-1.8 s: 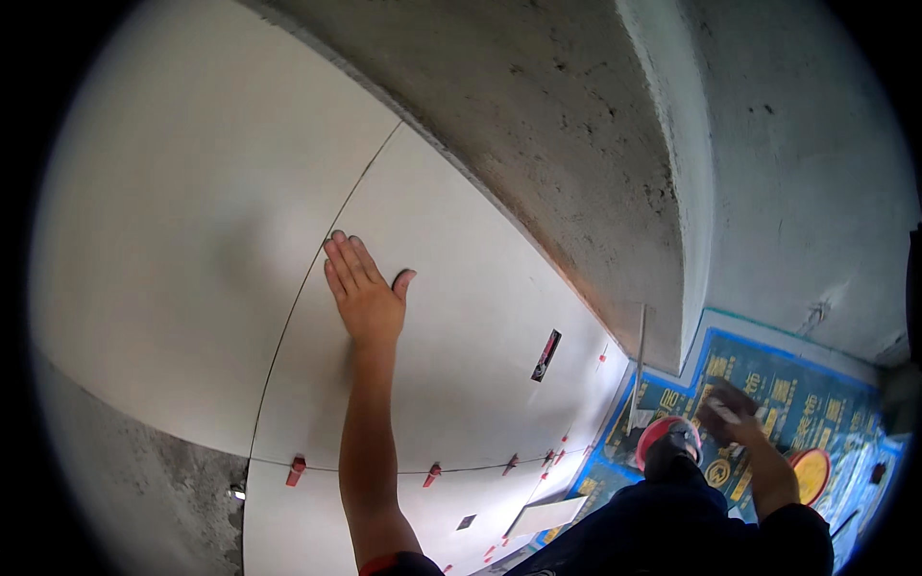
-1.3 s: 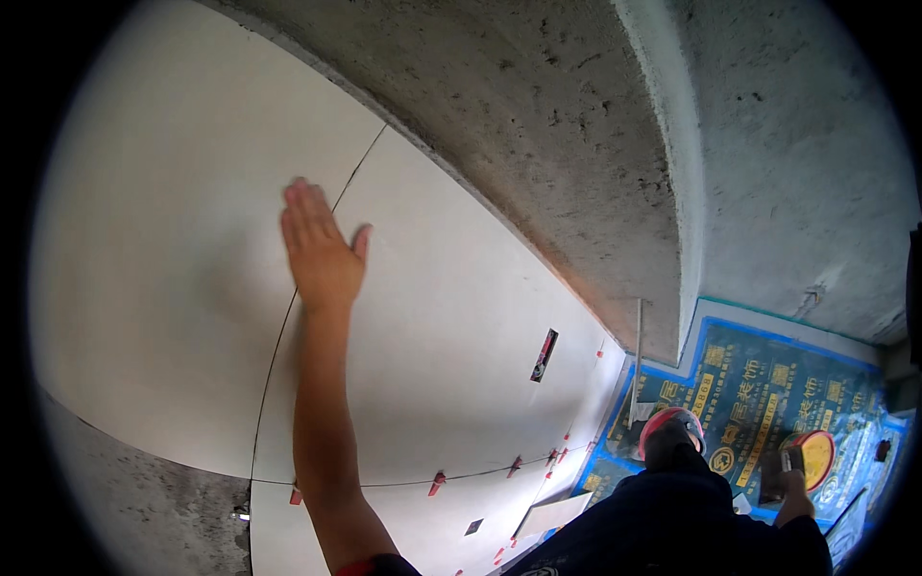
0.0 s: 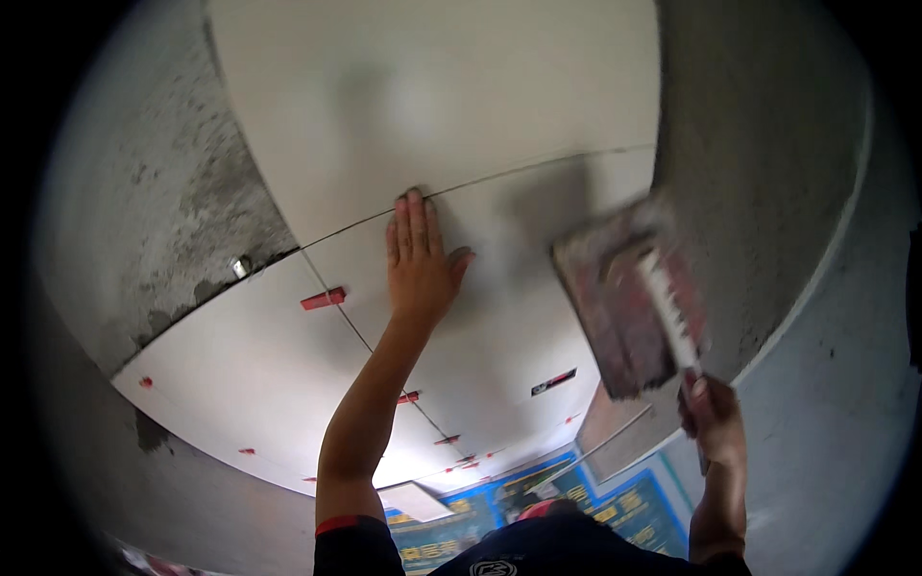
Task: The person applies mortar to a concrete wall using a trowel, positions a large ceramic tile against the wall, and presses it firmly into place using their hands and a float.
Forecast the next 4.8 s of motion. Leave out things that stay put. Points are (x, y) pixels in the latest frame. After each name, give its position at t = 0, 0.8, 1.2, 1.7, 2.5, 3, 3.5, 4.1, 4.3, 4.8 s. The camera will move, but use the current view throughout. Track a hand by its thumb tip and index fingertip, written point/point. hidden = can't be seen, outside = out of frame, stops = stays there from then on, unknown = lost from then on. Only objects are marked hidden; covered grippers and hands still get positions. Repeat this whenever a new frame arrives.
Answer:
rubber tile float with white handle: (634, 300) (485, 64) (630, 60) (418, 83) (577, 333) (650, 539) (642, 492) (650, 110) (754, 20) (446, 73)
left hand: (470, 255)/(431, 205) (409, 276)/(377, 237) (378, 258)/(337, 231) unknown
right hand: (698, 380)/(687, 404) (542, 124)/(558, 166) (698, 156)/(637, 188) (541, 151)/(547, 202) (621, 378)/(629, 404) (653, 552)/(660, 564) (646, 513)/(651, 527) (745, 246)/(721, 264) (852, 121)/(790, 99) (536, 101)/(558, 159)

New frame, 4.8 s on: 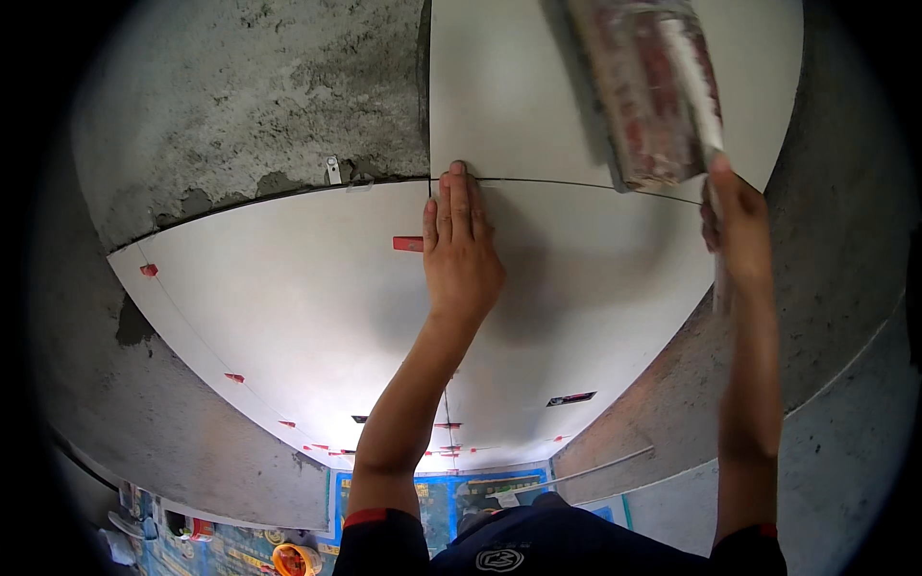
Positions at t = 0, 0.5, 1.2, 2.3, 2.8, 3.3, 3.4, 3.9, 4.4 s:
rubber tile float with white handle: (648, 89) (610, 85) (604, 445) outside outside outside outside outside (540, 563)
left hand: (482, 227)/(467, 179) (483, 233)/(466, 183) (559, 188)/(605, 100) (671, 297)/(695, 258) (702, 242)/(718, 212) (662, 332)/(665, 317) (629, 391)/(637, 382) outside outside
right hand: (718, 157)/(708, 209) (660, 131)/(660, 167) (614, 471)/(620, 479) outside outside outside outside outside (546, 572)/outside

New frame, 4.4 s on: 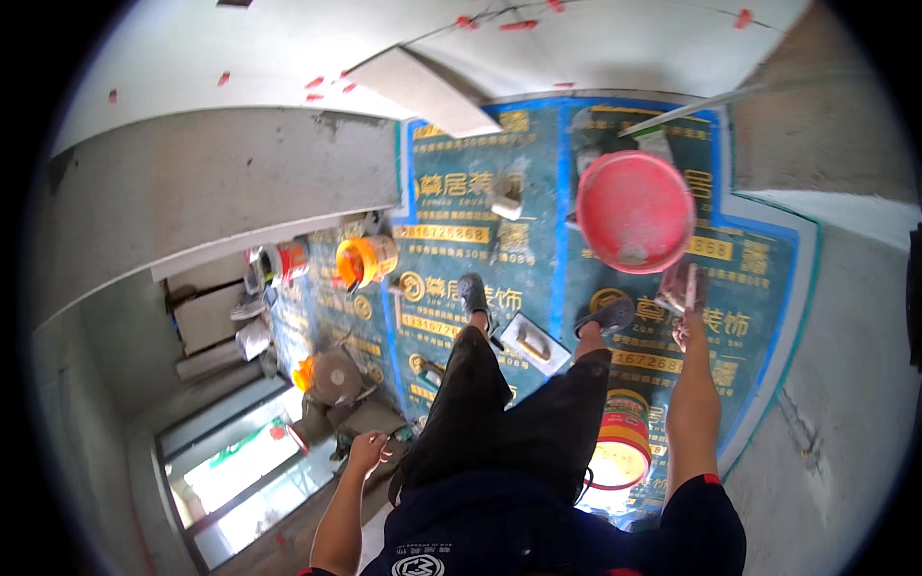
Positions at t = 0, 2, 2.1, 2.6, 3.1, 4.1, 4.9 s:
rubber tile float with white handle: (683, 287) hidden hidden hidden hidden hidden (634, 287)
left hand: (386, 438)/(390, 441) (396, 351)/(399, 349) (396, 353)/(398, 352) (394, 357)/(397, 356) (394, 348)/(396, 347) (385, 342)/(387, 342) (342, 287)/(356, 281)
right hand: (685, 308)/(680, 317) (379, 251)/(384, 250) (384, 250)/(388, 249) (401, 261)/(400, 254) (383, 250)/(382, 250) (339, 270)/(343, 264) (323, 296)/(337, 292)

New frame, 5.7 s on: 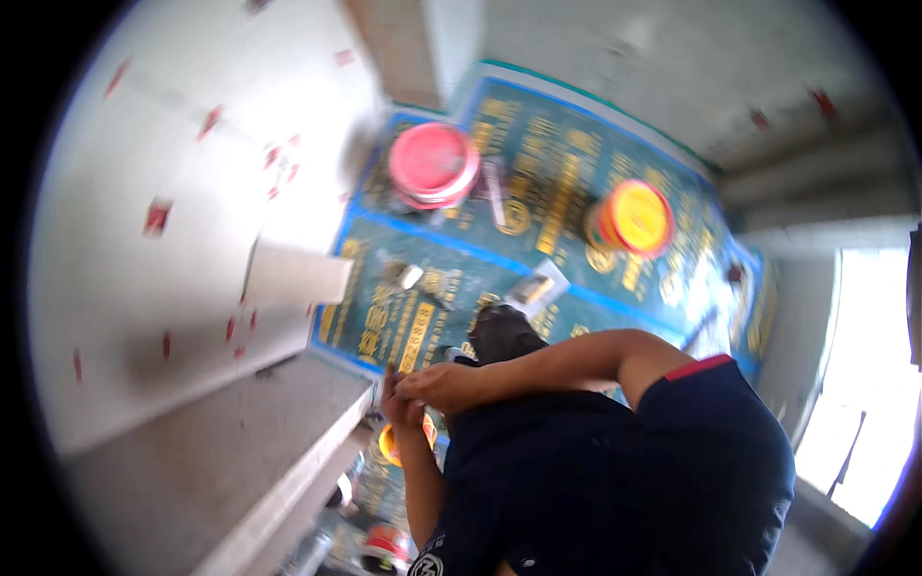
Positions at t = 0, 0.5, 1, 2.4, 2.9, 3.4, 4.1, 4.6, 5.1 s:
green-handled trowel: hidden hidden hidden hidden (384, 563) (384, 563) (387, 561) (371, 496) (364, 464)
bunch of small metal clips: hidden hidden (453, 413) (530, 512) (511, 524) hidden hidden hidden hidden
left hand: (389, 375)/(398, 364) (431, 375)/(443, 370) (453, 388)/(454, 404) (519, 519)/(526, 513) (504, 531)/(509, 528) (514, 531)/(518, 529) (551, 541)/(553, 538) (532, 553)/(537, 551) (525, 562)/(531, 561)
right hand: (421, 399)/(405, 396) (444, 397)/(446, 386) (553, 407)/(556, 404) (417, 478)/(415, 467) (381, 508)/(380, 500) (395, 558)/(378, 544) (405, 552)/(405, 544) (398, 498)/(398, 489) (387, 461)/(382, 453)

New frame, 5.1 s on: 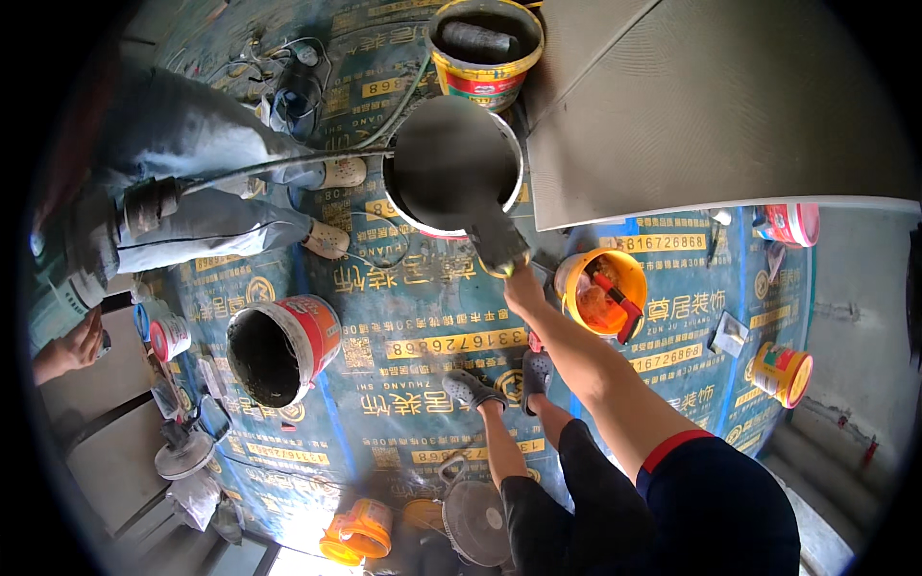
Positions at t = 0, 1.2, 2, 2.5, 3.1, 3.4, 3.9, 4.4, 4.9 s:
green-handled trowel: (498, 245) (608, 425) (851, 377) (880, 346) hidden hidden hidden hidden hidden
left hand: (484, 555)/(495, 560) (445, 475)/(451, 491) (810, 373)/(807, 375) (831, 335)/(829, 343) (858, 161)/(857, 173) unknown
right hand: (514, 280)/(521, 265) (599, 442)/(594, 450) (823, 406)/(811, 396) (853, 370)/(841, 369) unknown

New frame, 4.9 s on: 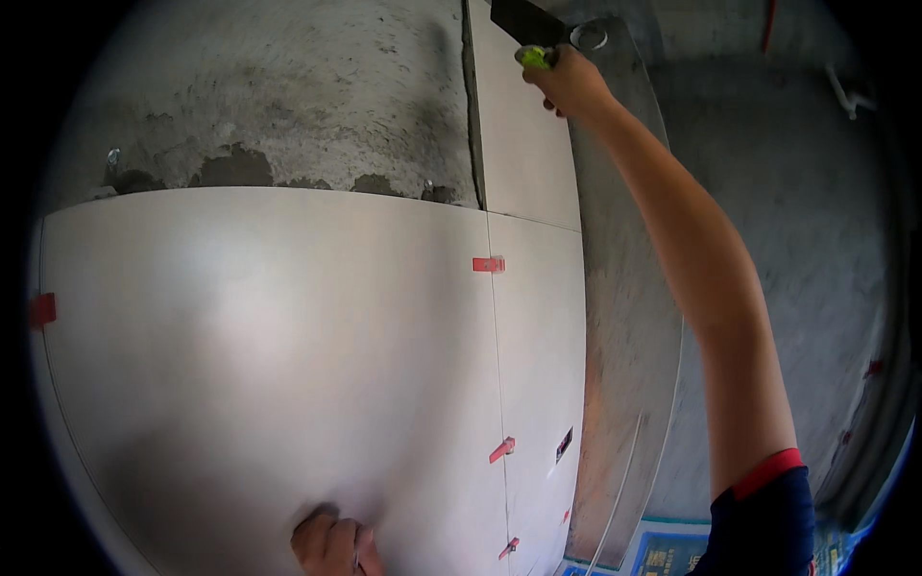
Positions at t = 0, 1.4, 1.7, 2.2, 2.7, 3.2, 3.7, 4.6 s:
green-handled trowel: (530, 33) (491, 76) (497, 102) (508, 174) (548, 155) (551, 253) (539, 251) (527, 257)
bunch of small metal clips: hidden hidden hidden (362, 557) (360, 550) (351, 546) (341, 545) hidden
left hand: (360, 531)/(361, 526) (370, 548)/(354, 525) (360, 541)/(354, 538) (363, 533)/(355, 529) (356, 528)/(351, 526) (353, 525)/(346, 526) (349, 525)/(337, 517) (351, 525)/(337, 521)
right hand: (529, 70)/(543, 75) (520, 106)/(531, 105) (521, 134)/(532, 135) (526, 177)/(519, 189) (601, 170)/(576, 177) (610, 258)/(579, 268) (587, 259)/(569, 270) (562, 282)/(545, 293)

